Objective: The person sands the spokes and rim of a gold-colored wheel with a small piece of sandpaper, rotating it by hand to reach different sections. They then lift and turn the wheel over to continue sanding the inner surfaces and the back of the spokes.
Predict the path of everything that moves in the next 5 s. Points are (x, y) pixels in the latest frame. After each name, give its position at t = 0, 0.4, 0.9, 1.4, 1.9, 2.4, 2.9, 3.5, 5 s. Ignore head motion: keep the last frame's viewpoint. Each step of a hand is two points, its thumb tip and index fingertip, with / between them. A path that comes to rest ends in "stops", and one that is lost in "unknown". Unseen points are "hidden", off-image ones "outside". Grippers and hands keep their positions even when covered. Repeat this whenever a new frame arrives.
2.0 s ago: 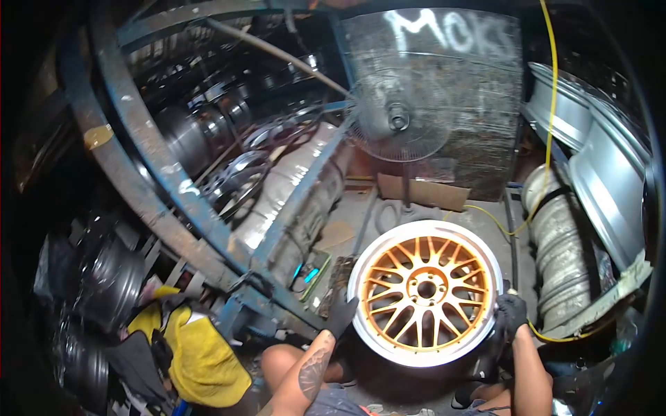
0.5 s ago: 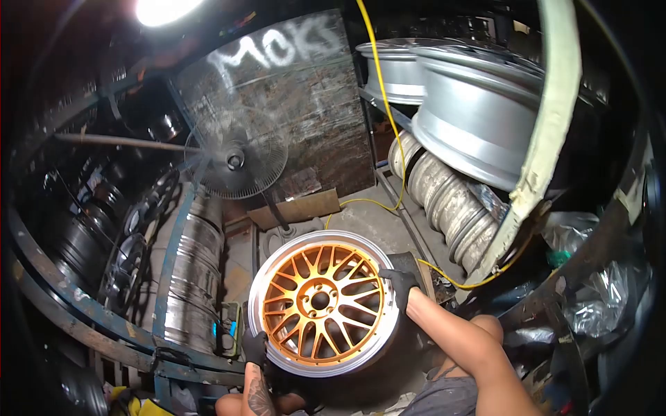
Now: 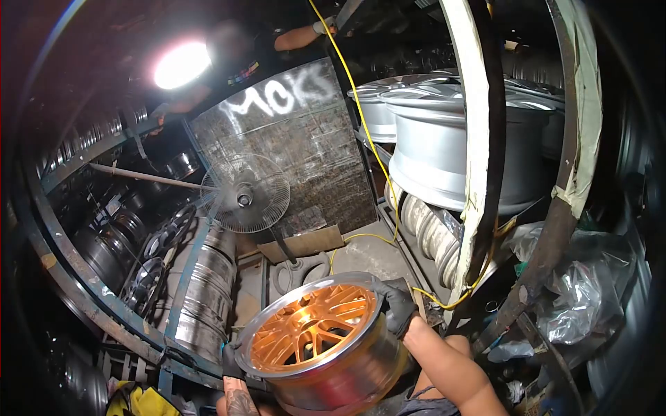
gold-spoked wheel with silver rim: (318, 338) (313, 334) (312, 319) (314, 328) (305, 321) (289, 345) (291, 357) (298, 347) (303, 355)
small sanding tool with cream-colored wrap: hidden hidden (347, 234) (356, 268) (364, 303) (375, 321) (377, 310) (385, 326) (393, 329)
left hand: (238, 341)/(247, 336) (224, 317)/(235, 314) (224, 286)/(230, 281) (243, 324)/(234, 320) (248, 338)/(241, 332) (232, 354)/(241, 361) (234, 352)/(243, 368) (235, 370)/(249, 382) (252, 379)/(251, 368)
right hand: (374, 284)/(368, 282) (365, 260)/(361, 265) (348, 238)/(344, 240) (357, 267)/(359, 264) (370, 289)/(368, 289) (382, 301)/(378, 303) (385, 292)/(380, 294) (395, 310)/(389, 312) (395, 317)/(394, 310)

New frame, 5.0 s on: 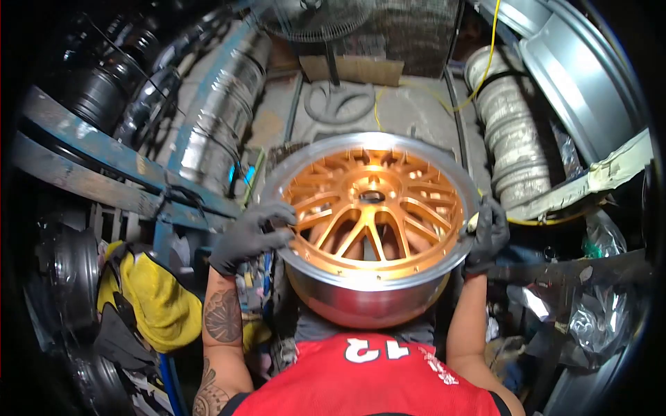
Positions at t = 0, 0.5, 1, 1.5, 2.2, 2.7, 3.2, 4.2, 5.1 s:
gold-spoked wheel with silver rim: (369, 216) (378, 218) (393, 222) (368, 214) (371, 220) (380, 227) (378, 225) (400, 221) (389, 226)
small sanding tool with cream-colored wrap: (473, 222) (469, 223) (469, 226) (479, 210) (482, 229) (472, 227) (475, 228) (481, 212) (446, 274)
left hand: (290, 240)/(291, 222) (308, 258)/(318, 223) (340, 246)/(340, 225) (264, 225)/(268, 230) (299, 235)/(289, 238) (351, 272)/(360, 237) (291, 230)/(295, 229) (286, 229)/(280, 227) (307, 264)/(308, 266)
right hand: (483, 210)/(481, 200) (481, 209)/(479, 200) (482, 210)/(477, 201) (496, 196)/(489, 188) (495, 215)/(494, 205) (483, 214)/(483, 204) (484, 217)/(484, 206) (491, 203)/(486, 194) (419, 252)/(417, 235)

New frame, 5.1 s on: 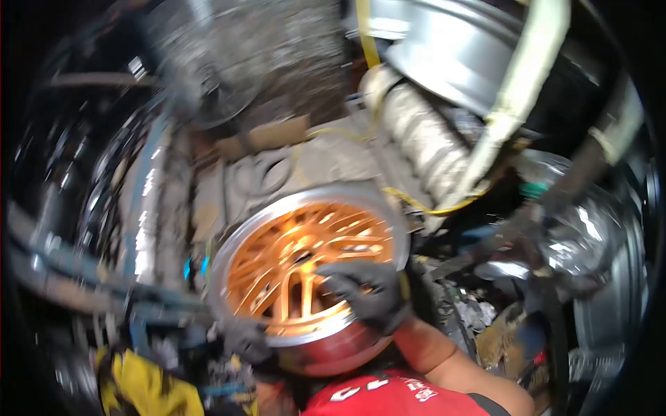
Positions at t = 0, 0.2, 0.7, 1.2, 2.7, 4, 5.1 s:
small sanding tool with cream-colored wrap: (366, 288) (335, 286) (329, 291) (305, 293) (298, 304) (304, 300) (310, 304)
left hand: (255, 324)/(260, 326) (257, 328)/(264, 333) (279, 331)/(288, 335) (299, 322)/(293, 318) (296, 310)/(292, 303) (298, 322)/(288, 316) (299, 323)/(291, 320)
right hand: (331, 280)/(324, 265) (325, 263)/(317, 266) (320, 278)/(314, 276) (307, 316)/(295, 305) (307, 305)/(305, 297) (307, 319)/(300, 309) (320, 322)/(296, 311)

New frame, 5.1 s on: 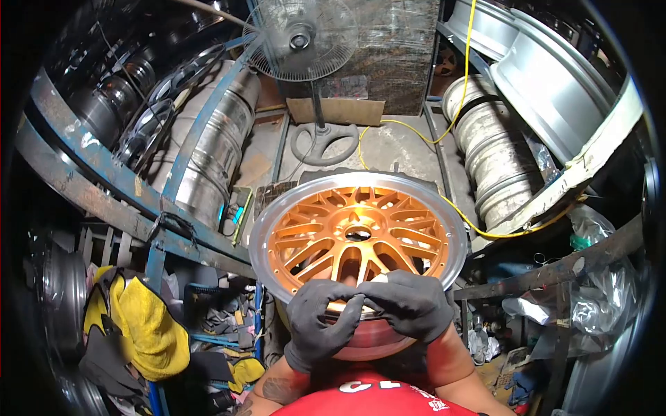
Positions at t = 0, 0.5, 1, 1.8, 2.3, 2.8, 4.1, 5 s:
gold-spoked wheel with silver rim: (358, 245) (358, 245) (358, 245) (347, 255) (346, 257) (345, 257) (349, 248) (360, 247)
small sanding tool with cream-colored wrap: (377, 282) (363, 284) (376, 319) (367, 293) (352, 303) (347, 302) (380, 301) (397, 256)
left hand: (357, 299)/(351, 293) (357, 293)/(351, 282) (365, 350)/(364, 346) (304, 297)/(310, 294) (305, 299)/(309, 297) (304, 299)/(309, 296) (214, 329)/(222, 324) (331, 300)/(281, 274)
right hand: (376, 304)/(363, 285) (368, 291)/(363, 281) (384, 344)/(367, 332) (373, 300)/(364, 290) (374, 309)/(357, 298) (367, 306)/(358, 298) (360, 324)/(367, 306) (396, 295)/(391, 271)

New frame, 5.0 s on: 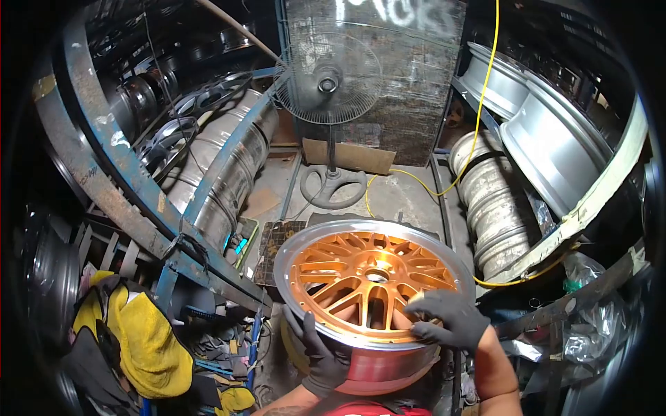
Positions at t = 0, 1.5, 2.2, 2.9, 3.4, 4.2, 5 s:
gold-spoked wheel with silver rim: (375, 291) (335, 290) (337, 290) (358, 284) (371, 290) (379, 292) (382, 232)
small sanding tool with cream-colored wrap: (415, 301) (290, 291) (288, 261) (378, 305) (448, 303) (460, 276) hidden
left hand: (352, 338)/(305, 311) (344, 343)/(308, 321) (343, 341)/(308, 321) (346, 350)/(306, 331) (370, 378)/(354, 350) (377, 367)/(355, 333) (359, 194)/(351, 167)
right hand: (413, 334)/(408, 314) (314, 304)/(300, 301) (304, 274)/(291, 271) (394, 317)/(384, 312) (461, 306)/(448, 301) (480, 261)/(461, 275) (448, 212)/(440, 217)

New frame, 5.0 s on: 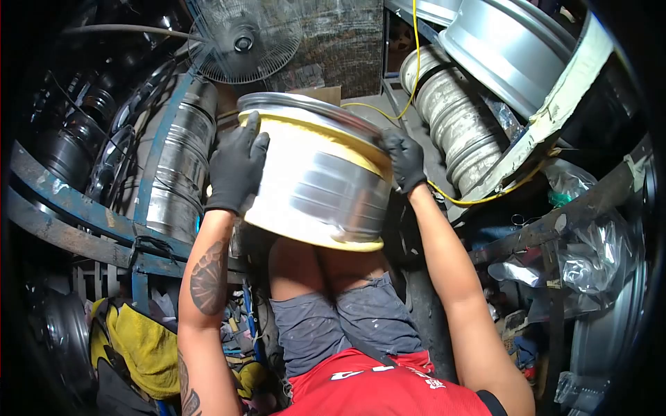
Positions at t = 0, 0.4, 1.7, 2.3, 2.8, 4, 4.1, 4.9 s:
gold-spoked wheel with silver rim: (314, 172) (312, 150) (283, 160) (290, 162) (314, 177) (289, 167) (286, 169) (270, 168)
small sanding tool with cream-colored wrap: hidden hidden (372, 124) hidden hidden (338, 96) (319, 91) (260, 136)
left hand: (270, 141)/(259, 116) (273, 119)/(264, 103) (215, 127)/(216, 123) (201, 174)/(212, 177) (218, 167)/(228, 174) (211, 156)/(215, 167) stops
right hand: (385, 133)/(382, 140) (346, 104)/(356, 111) (360, 131)/(369, 131) (383, 137)/(386, 144) (407, 129)/(401, 132) (329, 120)/(330, 98) (308, 116)/(312, 93) (258, 180)/(246, 156)

